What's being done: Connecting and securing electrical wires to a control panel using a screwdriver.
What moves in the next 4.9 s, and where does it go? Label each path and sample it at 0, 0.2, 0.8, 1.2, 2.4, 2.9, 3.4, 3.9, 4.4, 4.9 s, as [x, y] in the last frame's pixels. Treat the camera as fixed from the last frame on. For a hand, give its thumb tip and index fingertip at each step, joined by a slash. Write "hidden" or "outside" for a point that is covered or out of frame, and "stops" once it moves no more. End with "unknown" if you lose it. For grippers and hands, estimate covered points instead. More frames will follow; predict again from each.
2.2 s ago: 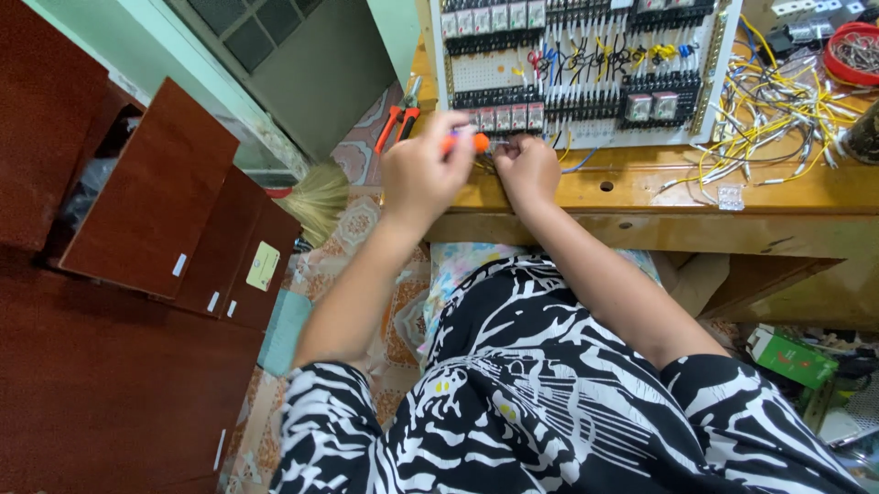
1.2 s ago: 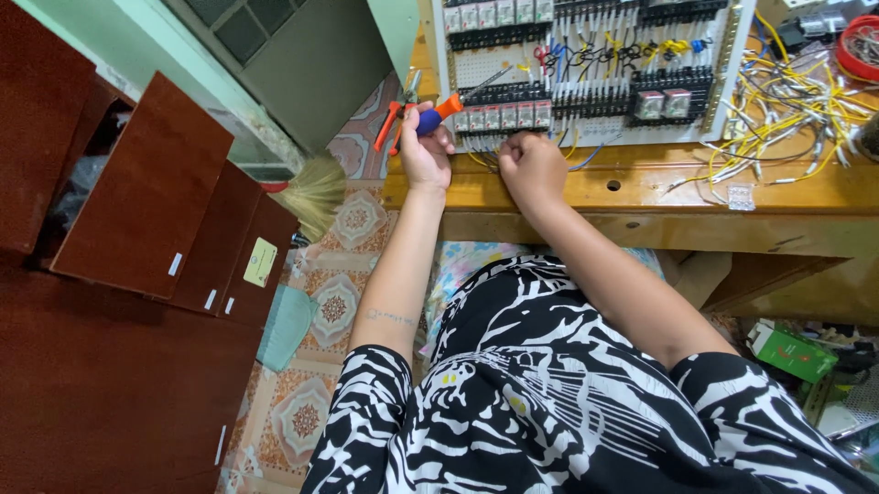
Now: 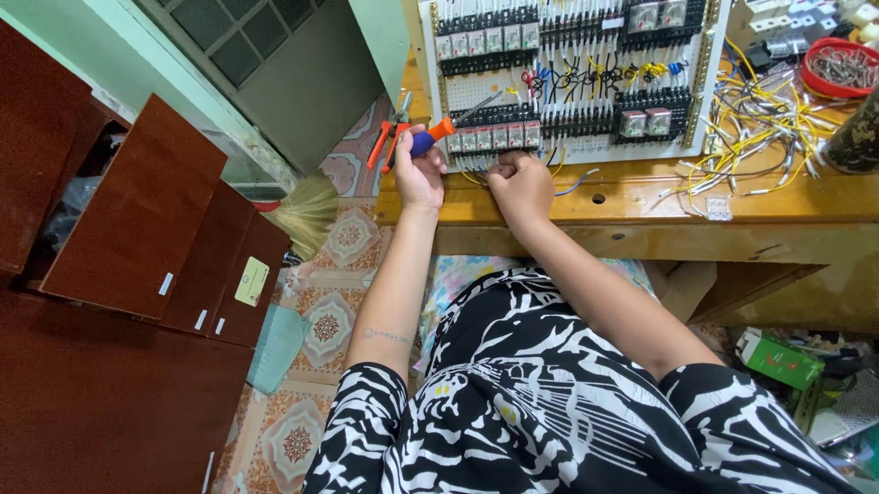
orange and blue screwdriver: [441, 130] [418, 134] [450, 180] [469, 182] [497, 171] [493, 169] [490, 166] [496, 161] [487, 162] [488, 163]
left hand: [405, 134]/[421, 128] [388, 149]/[401, 141] [439, 197]/[430, 184] [471, 193]/[460, 180] [495, 184]/[505, 151] [503, 176]/[499, 149] [498, 176]/[495, 143] [490, 176]/[496, 144] [497, 175]/[492, 147] [501, 178]/[494, 152]

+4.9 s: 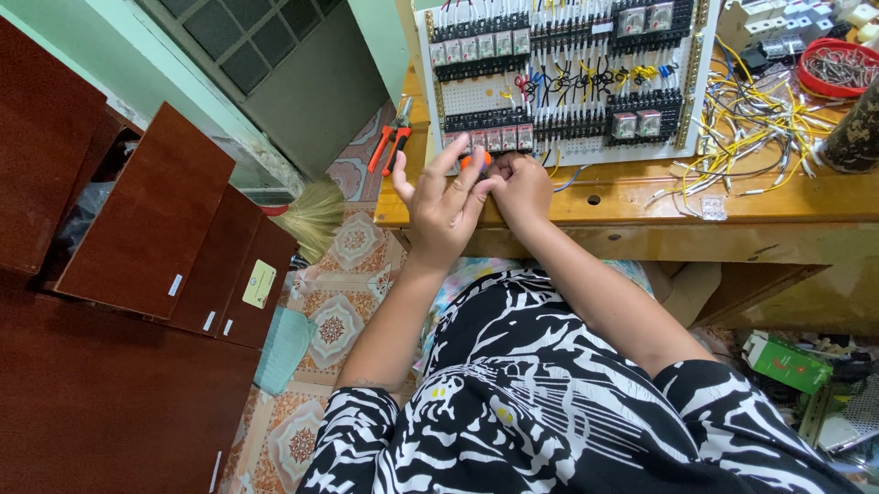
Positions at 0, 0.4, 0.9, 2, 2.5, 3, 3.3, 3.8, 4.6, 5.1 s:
left hand: [493, 177]/[484, 150] [476, 174]/[481, 152] [478, 174]/[483, 153] [487, 172]/[488, 146] [481, 174]/[492, 152] [482, 178]/[497, 160] [484, 178]/[498, 164] [489, 177]/[509, 162] [484, 173]/[491, 153] [493, 178]/[493, 160]

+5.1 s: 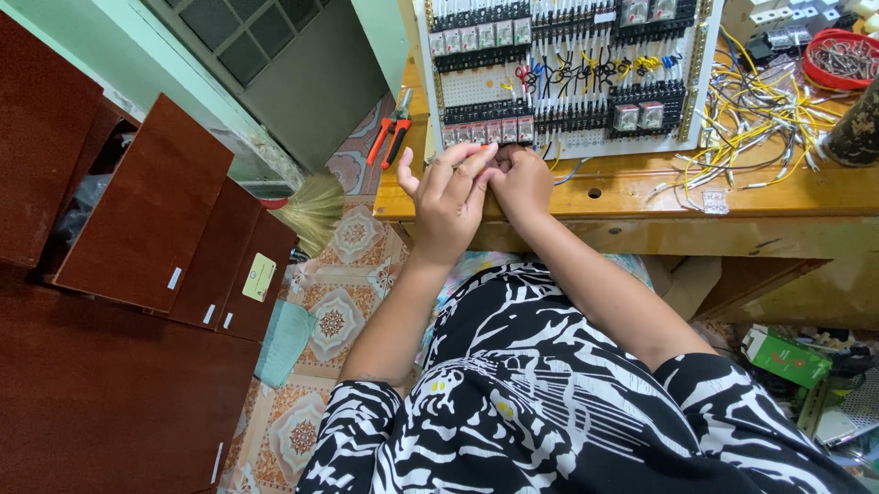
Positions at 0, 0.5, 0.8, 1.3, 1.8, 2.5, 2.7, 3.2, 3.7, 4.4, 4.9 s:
blue wire: [562, 180] [562, 180] [562, 179] [562, 180] [562, 180] [562, 180] [561, 179] [504, 172] [539, 179] [550, 178] [560, 175]
left hand: [493, 170]/[494, 151] [487, 166]/[489, 144] [499, 169]/[492, 141] [491, 168]/[495, 143] [478, 170]/[502, 153] [496, 167]/[498, 144] [495, 166]/[499, 143] [493, 165]/[498, 142] [491, 167]/[494, 144] [489, 169]/[492, 147] [501, 178]/[477, 132]
right hand: [493, 163]/[498, 163] [492, 164]/[497, 163] [494, 165]/[498, 163] [497, 168]/[499, 162] [497, 158]/[503, 170] [494, 167]/[499, 164] [494, 167]/[501, 166] [509, 178]/[523, 173] [559, 187]/[571, 183] [606, 197]/[610, 191] [623, 182]/[618, 174]

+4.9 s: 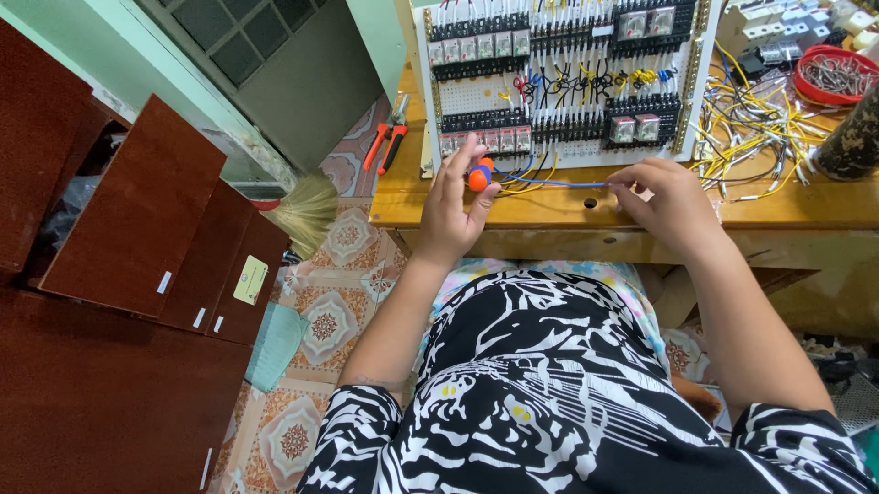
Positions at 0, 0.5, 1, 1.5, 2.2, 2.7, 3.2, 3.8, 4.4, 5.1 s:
orange and blue screwdriver: [482, 172] [501, 188] [519, 183] [566, 146] [571, 145] [576, 146] hidden hidden hidden hidden
left hand: [499, 186]/[475, 140] [518, 200]/[514, 163] [539, 202]/[533, 160] [572, 163]/[571, 131] [578, 161]/[577, 131] [583, 161]/[585, 131] [578, 164]/[592, 137] [607, 153]/[604, 144] [601, 158]/[626, 143] [591, 155]/[594, 138]
right hand: [618, 190]/[614, 183] [587, 158]/[593, 146] [577, 155]/[586, 145] [576, 153]/[577, 141] [581, 151]/[586, 150] [581, 150]/[588, 155] [580, 152]/[585, 153] [579, 156]/[584, 159] [578, 154]/[578, 161] [575, 150]/[576, 146]

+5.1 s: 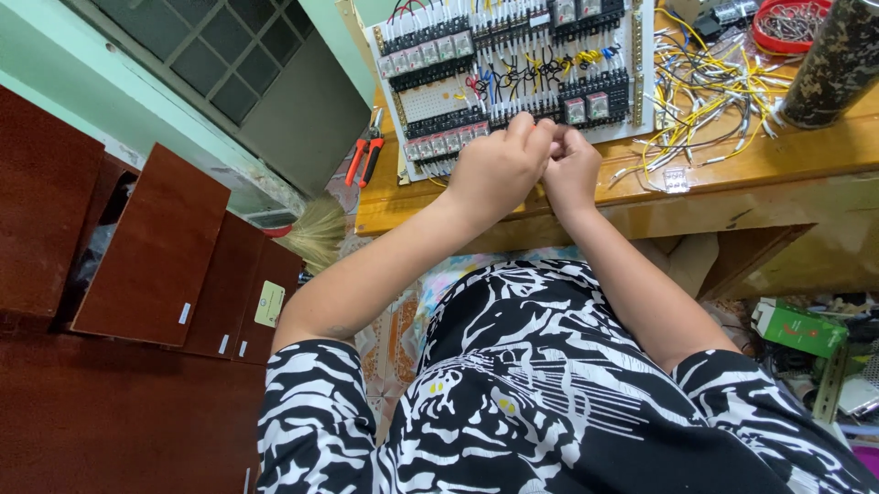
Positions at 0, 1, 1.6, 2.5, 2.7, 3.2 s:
left hand: [541, 144]/[541, 128] [527, 148]/[533, 132] [528, 124]/[546, 105] [548, 155]/[559, 136] [535, 159]/[554, 139] [549, 146]/[547, 119]

